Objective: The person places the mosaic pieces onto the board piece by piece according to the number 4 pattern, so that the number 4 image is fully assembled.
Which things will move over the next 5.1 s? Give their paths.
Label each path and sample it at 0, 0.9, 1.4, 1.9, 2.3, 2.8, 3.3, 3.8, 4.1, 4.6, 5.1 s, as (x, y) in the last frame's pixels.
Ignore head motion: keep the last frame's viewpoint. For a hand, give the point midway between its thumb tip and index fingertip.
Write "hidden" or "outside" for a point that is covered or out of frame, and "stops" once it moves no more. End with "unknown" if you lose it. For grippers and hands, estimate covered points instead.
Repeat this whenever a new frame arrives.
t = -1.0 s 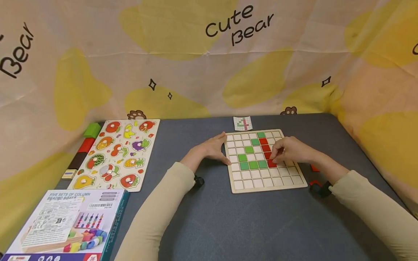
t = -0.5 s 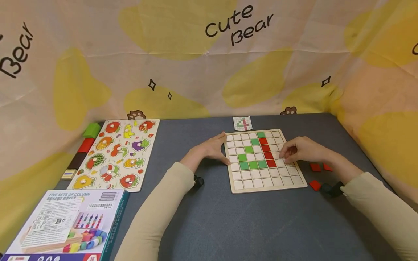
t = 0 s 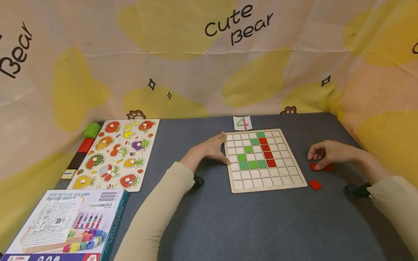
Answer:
red square mosaic tile: (315, 167) (290, 158) (274, 170) stops
red square mosaic tile: (329, 168) (329, 168) (329, 168) (329, 168) (329, 168) (329, 168) (327, 165) (290, 168) (280, 177) (277, 181) (277, 180)
right hand: (310, 164) (288, 159) (271, 168) (271, 171) (282, 165) (315, 162) (325, 165) (288, 168) (278, 177) (277, 181) (304, 174)

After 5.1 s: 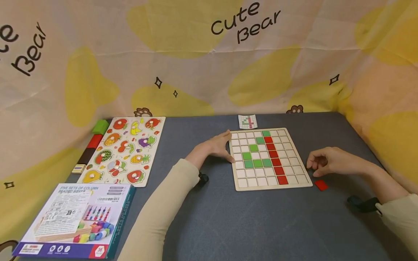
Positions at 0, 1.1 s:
red square mosaic tile: (321, 185) (301, 154)
right hand: (309, 174) (301, 156)

